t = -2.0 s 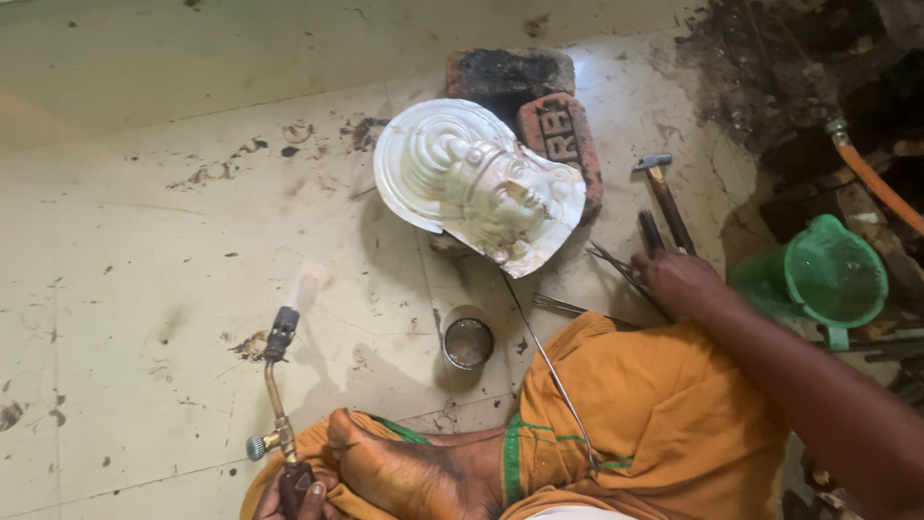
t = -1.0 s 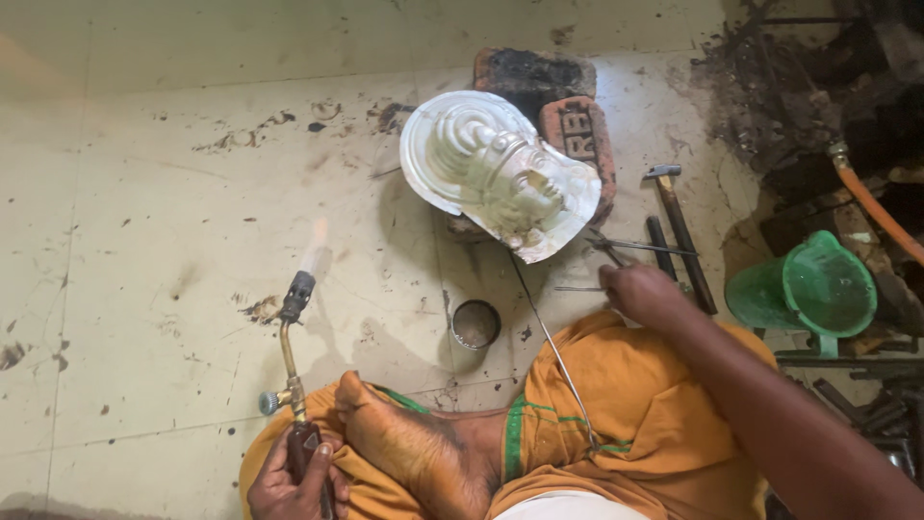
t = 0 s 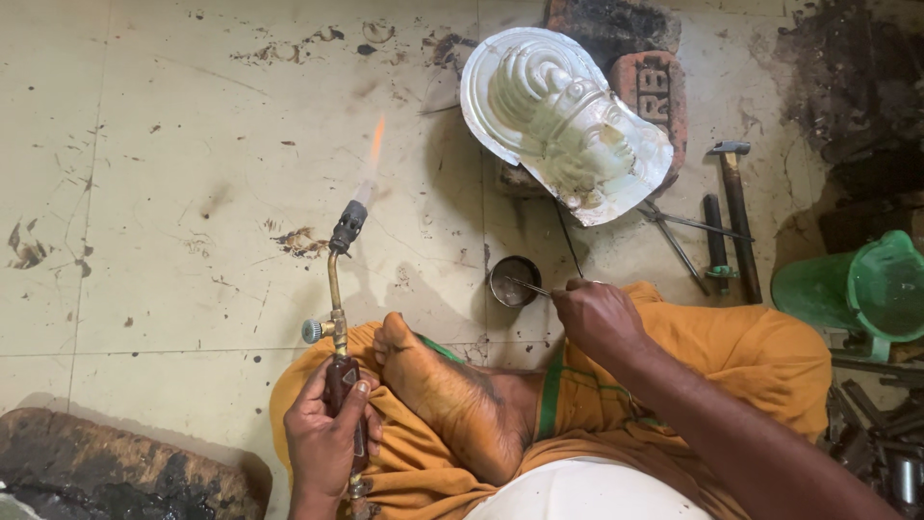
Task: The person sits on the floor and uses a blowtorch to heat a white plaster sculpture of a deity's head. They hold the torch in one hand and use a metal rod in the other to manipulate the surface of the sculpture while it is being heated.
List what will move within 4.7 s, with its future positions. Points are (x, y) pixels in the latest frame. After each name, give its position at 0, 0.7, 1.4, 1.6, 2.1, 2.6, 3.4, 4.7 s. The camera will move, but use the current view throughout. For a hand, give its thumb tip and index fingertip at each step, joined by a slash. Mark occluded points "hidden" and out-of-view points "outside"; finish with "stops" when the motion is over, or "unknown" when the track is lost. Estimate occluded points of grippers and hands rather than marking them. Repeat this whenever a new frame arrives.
metal tweezers: (536, 289) (533, 292) (529, 296) (546, 293) (532, 291) (532, 296) (632, 267) (690, 163)
right hand: (563, 305)/(564, 309) (556, 306)/(554, 304) (552, 311)/(549, 310) (564, 306)/(561, 299) (558, 310)/(553, 307) (558, 318)/(555, 314) (655, 282)/(650, 273) (728, 174)/(730, 183)

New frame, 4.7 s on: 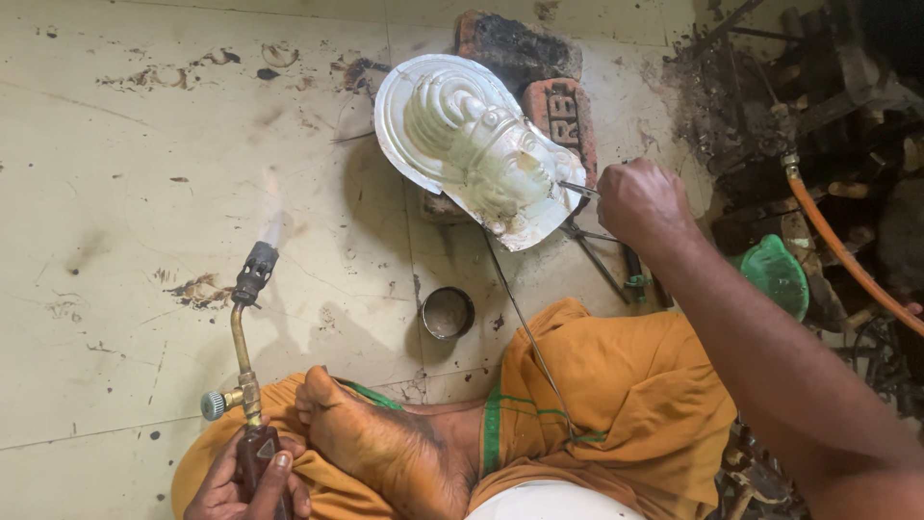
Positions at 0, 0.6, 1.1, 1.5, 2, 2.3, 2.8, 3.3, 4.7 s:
metal tweezers: (582, 189) (580, 183) (583, 185) (582, 186) (578, 187) (576, 187) (573, 182) (577, 183) (570, 230)
left hand: (281, 460)/(269, 424) (283, 454)/(272, 420) (286, 453)/(273, 418) (288, 451)/(275, 416) (285, 453)/(272, 420) (284, 454)/(270, 419) (277, 456)/(266, 421) (274, 458)/(263, 423) (262, 455)/(252, 427)
right hand: (614, 199)/(617, 207) (619, 179)/(617, 197) (620, 184)/(618, 194) (614, 179)/(615, 197) (607, 185)/(608, 201) (605, 184)/(606, 201) (616, 178)/(606, 194) (621, 184)/(608, 193) (587, 253)/(584, 249)

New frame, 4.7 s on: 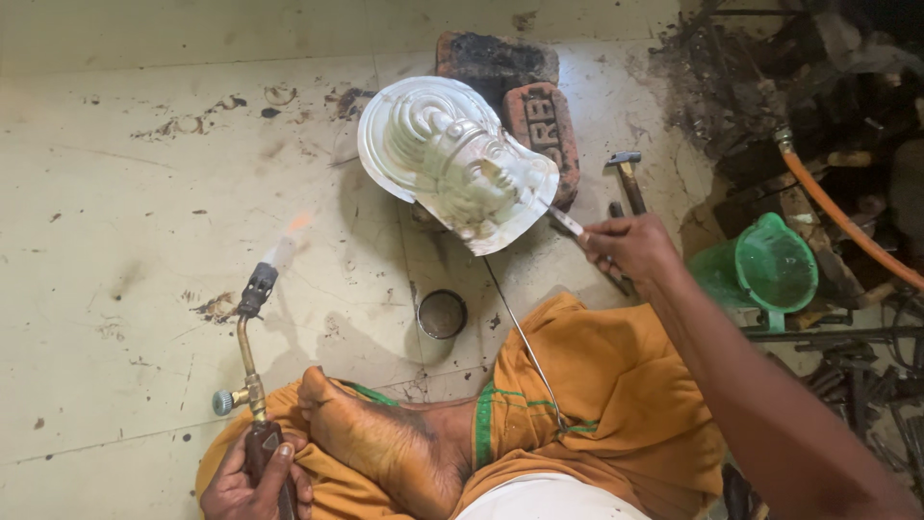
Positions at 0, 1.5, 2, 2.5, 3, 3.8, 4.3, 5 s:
brass blowtorch with dark handle: (251, 374) (240, 387) (240, 388) (237, 392) (230, 392) stops
white deity head sculpture: (458, 160) (416, 173) (414, 171) (415, 174) (408, 169) (417, 174) stops
metal tweezers: (563, 220) (495, 254) (497, 256) (495, 259) (502, 263) (509, 267) (516, 260) (520, 255)
left hand: (285, 446)/(276, 422) (275, 461)/(264, 435) (276, 463)/(268, 439) (273, 463)/(264, 439) (267, 465)/(259, 442) (263, 462)/(256, 446) (261, 465)/(252, 441) (256, 468)/(249, 445)
right hand: (581, 241)/(580, 237) (510, 269)/(507, 272) (511, 271)/(510, 272) (508, 270)/(508, 271) (517, 275)/(516, 275) (524, 282)/(523, 287) (531, 276)/(529, 275) (533, 271)/(532, 273)

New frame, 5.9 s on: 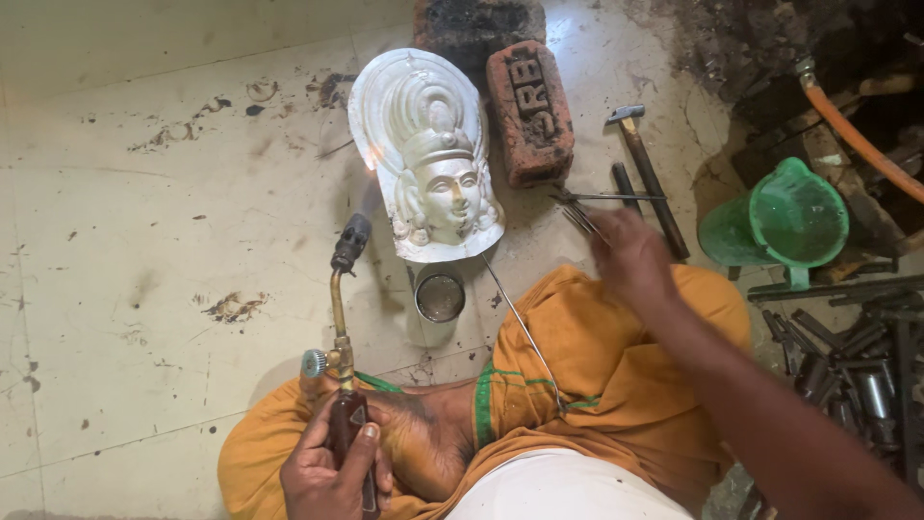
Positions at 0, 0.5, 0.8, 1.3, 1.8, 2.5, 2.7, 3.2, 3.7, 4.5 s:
brass blowtorch with dark handle: (342, 335) (378, 349) (481, 314) (477, 314) (473, 316) (469, 330) stops
metal tweezers: (582, 221) (594, 237) stops
left hand: (369, 429)/(357, 394) (409, 432)/(389, 397) (467, 431)/(453, 378) (470, 437)/(452, 386) (466, 438)/(449, 386) stops
right hand: (586, 247)/(586, 225) (493, 332)/(492, 295) (447, 369)/(462, 361) (458, 357)/(466, 340) (456, 361)/(465, 344) (463, 379)/(458, 343) (463, 380)/(459, 344) (463, 380)/(462, 338) (462, 376)/(460, 344) (462, 384)/(462, 334)

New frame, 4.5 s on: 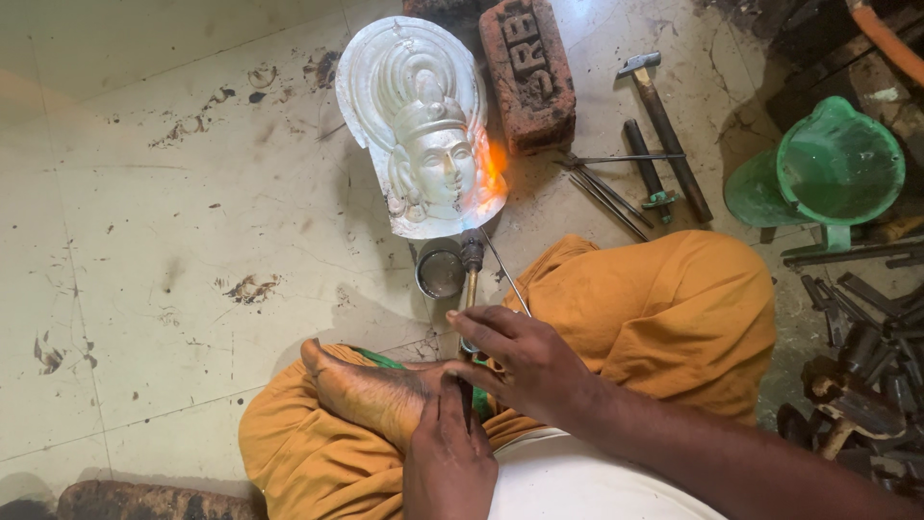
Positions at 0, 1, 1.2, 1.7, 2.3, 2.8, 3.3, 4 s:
brass blowtorch with dark handle: (468, 312) (461, 328) (458, 326) (464, 325) stops
long thin metal rod: (515, 290) (558, 295) (616, 288) (609, 205) (592, 211) (589, 213) (588, 215) (588, 205)
right hand: (459, 370)/(456, 320) (591, 359)/(584, 324) (680, 369)/(669, 331) (688, 230)/(673, 219) (672, 234)/(659, 226) stops

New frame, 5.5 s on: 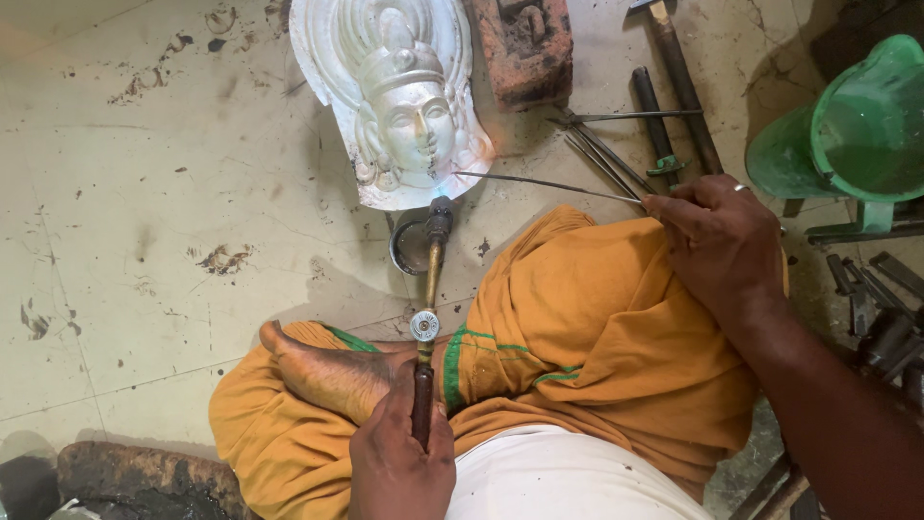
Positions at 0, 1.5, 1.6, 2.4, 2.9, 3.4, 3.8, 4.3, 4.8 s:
long thin metal rod: (566, 186) (559, 176) (557, 173) (548, 175) (548, 175) (551, 167) (550, 169) (549, 172) (577, 172)
right hand: (664, 210)/(652, 200) (649, 203)/(635, 197) (650, 195)/(632, 187) (641, 190)/(612, 183) (646, 195)/(619, 184) (645, 186)/(621, 178) (641, 183)/(618, 176) (637, 184)/(618, 177) (681, 201)/(675, 200)

